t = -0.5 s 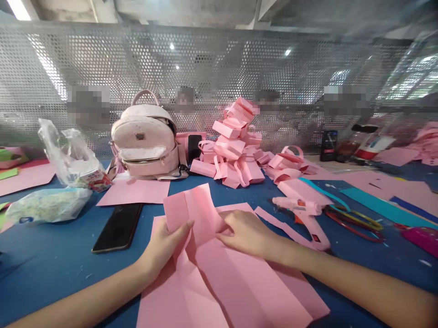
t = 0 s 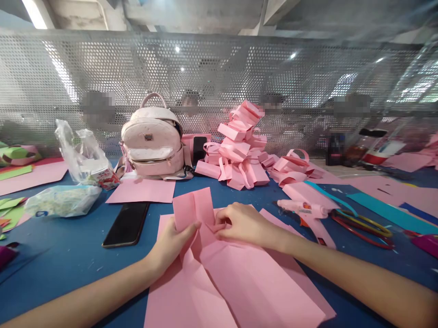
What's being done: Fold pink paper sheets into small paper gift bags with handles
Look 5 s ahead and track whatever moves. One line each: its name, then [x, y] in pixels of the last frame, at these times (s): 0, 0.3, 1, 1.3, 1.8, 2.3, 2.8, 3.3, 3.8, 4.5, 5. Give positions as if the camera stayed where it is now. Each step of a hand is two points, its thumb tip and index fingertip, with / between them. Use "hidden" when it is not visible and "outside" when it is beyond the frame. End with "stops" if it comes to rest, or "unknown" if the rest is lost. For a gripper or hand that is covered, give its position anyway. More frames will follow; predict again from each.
creased pink paper sheet: [222, 264] [220, 265] [221, 267] [217, 269] [222, 268] [220, 272] [216, 271] [204, 265] [206, 261] [216, 270] [222, 270]
left hand: [204, 217]/[208, 218] [205, 219]/[208, 221] [207, 225]/[208, 222] [200, 218]/[203, 216] [199, 221]/[195, 209] [199, 223]/[199, 219] [202, 225]/[196, 220] [186, 211]/[182, 211] [196, 213]/[186, 215] [202, 219]/[202, 213] [199, 217]/[201, 219]
right hand: [223, 232]/[227, 234] [215, 235]/[222, 233] [203, 238]/[214, 219] [201, 237]/[212, 218] [206, 236]/[212, 219] [205, 242]/[202, 219] [202, 238]/[209, 225] [218, 234]/[217, 237] [208, 228]/[220, 228] [211, 228]/[214, 229] [211, 223]/[215, 225]

